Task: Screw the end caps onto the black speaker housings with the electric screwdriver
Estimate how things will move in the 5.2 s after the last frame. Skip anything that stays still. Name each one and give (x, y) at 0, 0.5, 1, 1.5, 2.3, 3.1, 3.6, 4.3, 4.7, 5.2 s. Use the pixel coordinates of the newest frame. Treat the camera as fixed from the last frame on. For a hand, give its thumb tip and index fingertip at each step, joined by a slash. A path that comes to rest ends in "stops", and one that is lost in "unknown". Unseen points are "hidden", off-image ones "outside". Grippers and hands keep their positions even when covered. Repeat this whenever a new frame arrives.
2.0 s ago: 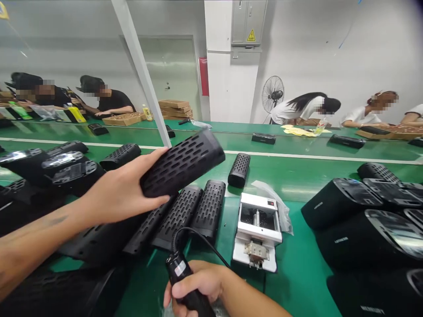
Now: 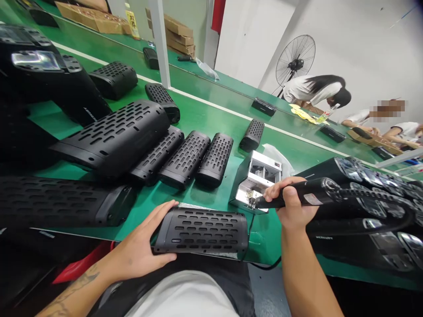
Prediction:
black electric screwdriver: (304, 194) (337, 261) (311, 293) (295, 278) (310, 200) (306, 265) (262, 284) (236, 299) (232, 299) (242, 301)
left hand: (167, 245)/(175, 202) (173, 245)/(173, 207) (175, 245)/(174, 206) (175, 247)/(174, 207) (177, 247)/(171, 209) (179, 248)/(171, 209) (180, 251)/(172, 209) stops
right hand: (285, 185)/(283, 188) (374, 290)/(329, 247) outside/(286, 277) outside/(274, 281) (299, 197)/(289, 188) (364, 307)/(310, 255) outside/(238, 270) outside/(222, 302) outside/(213, 307) outside/(219, 307)

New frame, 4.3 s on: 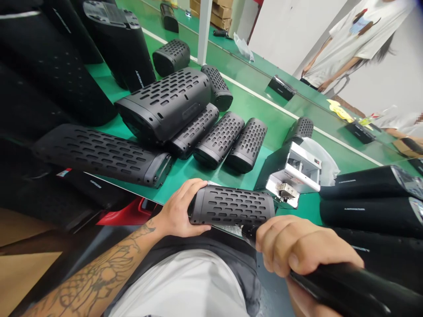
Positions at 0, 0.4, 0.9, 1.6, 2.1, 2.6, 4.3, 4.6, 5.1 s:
black electric screwdriver: (330, 277) (320, 276) (331, 281) (362, 201) (363, 258) (262, 276) (378, 192) (395, 204) (376, 204)
black slotted speaker housing: (233, 207) (232, 207) (231, 209) (232, 208) (233, 208) (226, 207) (237, 229) (237, 232) (219, 202)
left hand: (208, 224)/(207, 183) (210, 226)/(208, 184) (209, 224)/(207, 184) (210, 222)/(206, 179) (210, 227)/(209, 180) (213, 230)/(210, 179) (220, 267)/(252, 271) (224, 255)/(261, 226) (229, 221)/(241, 187)
right hand: (345, 311)/(297, 276) outside/(282, 278) outside/(288, 280) (357, 193)/(338, 190) unknown

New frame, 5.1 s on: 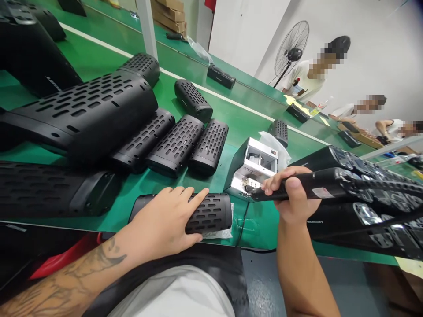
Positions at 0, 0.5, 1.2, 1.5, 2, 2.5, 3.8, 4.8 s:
black electric screwdriver: (305, 187) (296, 206) (277, 251) (299, 247) (299, 185) (280, 281) (307, 194) hidden
black slotted speaker housing: (184, 214) (190, 213) (192, 215) (191, 215) (199, 214) stops
left hand: (197, 231)/(206, 191) (199, 235)/(206, 193) (202, 236)/(206, 194) (202, 235)/(207, 193) (201, 236)/(209, 194) (186, 239)/(201, 197) (188, 236)/(201, 196) (178, 240)/(171, 194)

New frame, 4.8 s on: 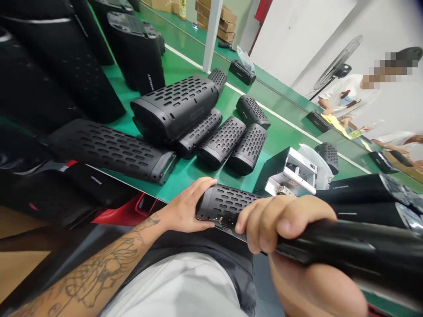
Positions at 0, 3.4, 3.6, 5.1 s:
black slotted speaker housing: (230, 207) (302, 136) stops
black slotted speaker housing: (253, 112) (257, 120) (277, 113) (224, 205)
left hand: (214, 223)/(217, 181) (282, 113)/(271, 111) (310, 91)/(296, 97) (219, 218)/(239, 190)

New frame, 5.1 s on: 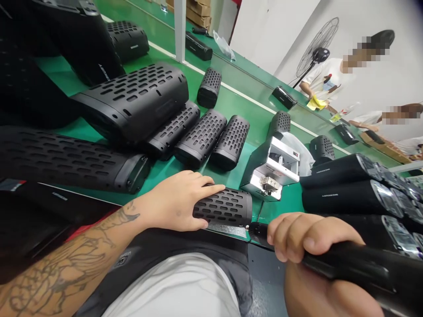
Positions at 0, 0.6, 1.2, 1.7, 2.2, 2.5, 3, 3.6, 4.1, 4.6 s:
black electric screwdriver: hidden (320, 250) (344, 186) (345, 219) (281, 253) (268, 240) (263, 249) (329, 182) (339, 219) hidden
black slotted speaker housing: (208, 205) (210, 206) (209, 204) (209, 204) (213, 205) (212, 206) (214, 208) (219, 206) (217, 205) (208, 204)
left hand: (203, 220)/(223, 188) (204, 221)/(222, 189) (205, 218)/(222, 188) (206, 218)/(221, 187) (205, 220)/(223, 186) (206, 221)/(224, 186) (206, 222)/(223, 188) (214, 222)/(229, 193) (194, 222)/(198, 179) (195, 224)/(199, 181)

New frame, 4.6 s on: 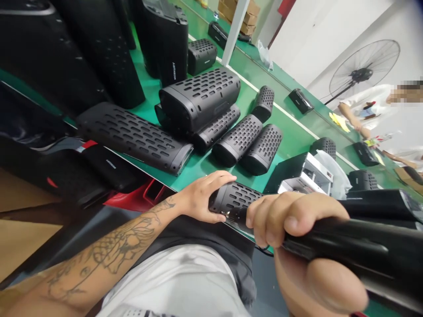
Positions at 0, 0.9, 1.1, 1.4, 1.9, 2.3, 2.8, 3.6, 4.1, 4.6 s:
black electric screwdriver: (327, 242) (300, 237) (351, 218) (391, 203) (405, 230) (421, 280) (381, 250) (414, 229) (381, 216) hidden
black slotted speaker housing: (239, 202) (233, 201) (240, 215) (243, 234) (236, 208) (233, 195) (234, 196) (237, 198) (243, 203) (246, 206)
left hand: (223, 217)/(236, 179) (222, 217)/(234, 180) (216, 237)/(221, 194) (198, 277)/(237, 276) (239, 230)/(264, 203) (241, 217)/(259, 189) (240, 217)/(260, 190) (246, 222)/(262, 191) (236, 222)/(258, 190) (235, 219)/(255, 188)

